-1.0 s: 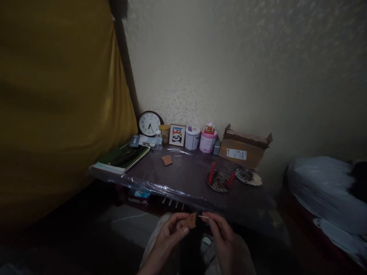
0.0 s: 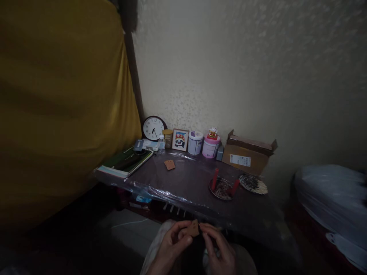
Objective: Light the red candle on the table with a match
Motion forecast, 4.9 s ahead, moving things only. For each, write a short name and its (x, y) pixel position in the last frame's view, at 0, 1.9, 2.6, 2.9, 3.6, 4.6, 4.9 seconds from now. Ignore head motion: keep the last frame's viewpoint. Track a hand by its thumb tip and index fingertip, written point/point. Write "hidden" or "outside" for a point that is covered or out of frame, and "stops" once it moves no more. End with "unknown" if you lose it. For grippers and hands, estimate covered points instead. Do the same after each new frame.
small brown matchbox: (193, 228) (195, 213) (194, 214) (194, 214) (195, 214) stops
wooden matchstick: (200, 224) hidden (205, 211) stops
left hand: (190, 237)/(191, 224) (192, 216)/(192, 212) (191, 218)/(192, 212) (191, 220)/(192, 213) (190, 219)/(192, 212) (192, 218)/(192, 213) (193, 216)/(194, 211)

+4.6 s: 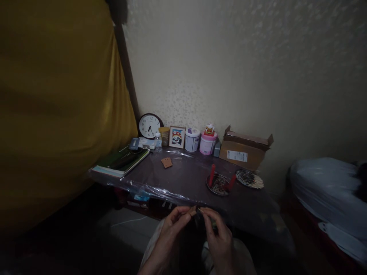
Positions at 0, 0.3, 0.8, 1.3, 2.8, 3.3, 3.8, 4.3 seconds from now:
small brown matchbox: (192, 211) (193, 208) (195, 207) (188, 208) (182, 211) (180, 210) stops
wooden matchstick: (199, 209) (199, 207) (211, 203) (216, 199) (222, 188) (222, 182) (221, 175) (222, 169)
left hand: (188, 215)/(188, 209) (189, 213)/(190, 208) (191, 213)/(192, 208) (182, 213)/(184, 210) (180, 213)/(181, 210) (177, 211)/(179, 209) stops
right hand: (207, 217)/(202, 214) (208, 216)/(203, 212) (215, 206)/(212, 204) (222, 200)/(220, 201) (229, 190)/(227, 190) (228, 184)/(226, 183) (227, 178)/(226, 178) (227, 173)/(228, 173)

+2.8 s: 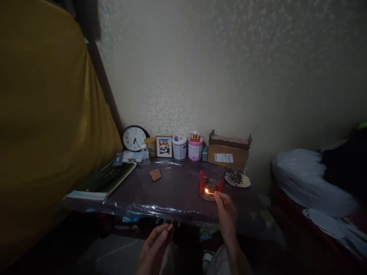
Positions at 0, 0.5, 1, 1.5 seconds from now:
wooden matchstick: (210, 193) (209, 188) (208, 180) (208, 174)
right hand: (216, 194)/(215, 195) (215, 188)/(214, 188) (213, 183)/(213, 182) (213, 177)/(214, 177)

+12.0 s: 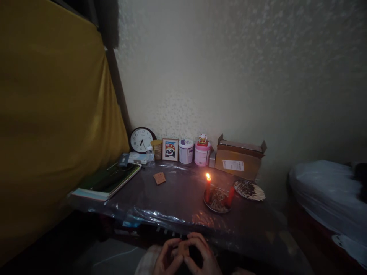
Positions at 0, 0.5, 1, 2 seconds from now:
right hand: (186, 256)/(184, 248) (190, 250)/(189, 239) (190, 249)/(189, 238) (189, 252)/(188, 239)

